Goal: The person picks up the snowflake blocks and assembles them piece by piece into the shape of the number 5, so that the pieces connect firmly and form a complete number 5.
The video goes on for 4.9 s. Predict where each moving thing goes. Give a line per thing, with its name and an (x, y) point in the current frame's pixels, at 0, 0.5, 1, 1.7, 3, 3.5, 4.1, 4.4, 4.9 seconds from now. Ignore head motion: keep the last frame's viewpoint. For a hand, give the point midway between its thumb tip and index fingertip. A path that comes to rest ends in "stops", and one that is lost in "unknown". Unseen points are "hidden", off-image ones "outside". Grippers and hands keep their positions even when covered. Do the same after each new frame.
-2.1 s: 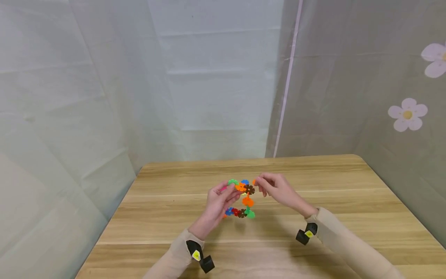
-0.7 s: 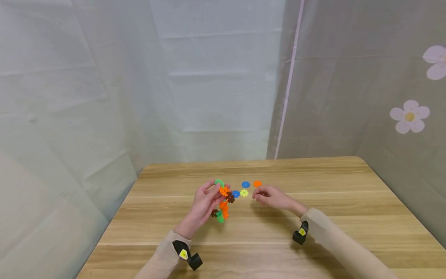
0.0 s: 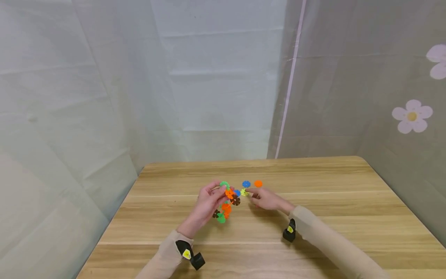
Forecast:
multicolored snowflake block chain: (226, 208) (227, 210) (225, 212) (225, 216) (225, 221) (225, 221) (226, 222) (226, 225) (226, 226)
orange snowflake block: (230, 194) (232, 196) (233, 199) (235, 203) (237, 210) (238, 212) stops
light green snowflake block: (225, 184) (227, 187) (229, 189) (234, 193) (238, 201) (239, 201) (241, 203) stops
yellow snowflake block: (245, 192) (245, 199) (251, 209) (252, 212) (245, 195) (243, 195) (242, 197) (241, 199) (240, 201)
left hand: (219, 187) (222, 190) (224, 191) (226, 194) (231, 201) stops
right hand: (241, 195) (242, 203) (247, 214) (245, 215) (239, 194) (236, 195) (236, 195) (236, 198) (235, 200)

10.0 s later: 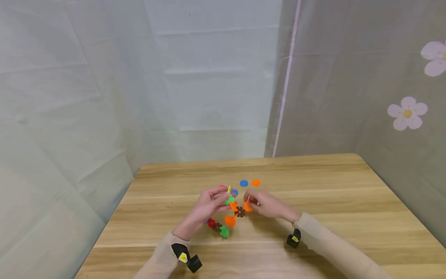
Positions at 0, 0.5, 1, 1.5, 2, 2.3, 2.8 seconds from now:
multicolored snowflake block chain: (231, 221) (231, 221) (235, 225) (235, 227) (235, 229) (234, 228) (230, 229)
orange snowflake block: (234, 206) (236, 208) (240, 212) (240, 214) (241, 216) (240, 217) (238, 218)
light green snowflake block: (230, 200) (231, 202) (236, 205) (238, 206) (239, 207) (238, 208) (237, 210)
yellow snowflake block: (229, 190) (231, 192) (236, 195) (238, 196) (239, 198) (239, 199) (237, 202)
orange snowflake block: (247, 206) (248, 199) (248, 195) (245, 190) (243, 190) (242, 192) (240, 195)
left hand: (221, 192) (224, 193) (229, 197) (230, 198) (231, 199) stops
right hand: (240, 205) (240, 197) (239, 192) (237, 187) (234, 187) (232, 190) (230, 194)

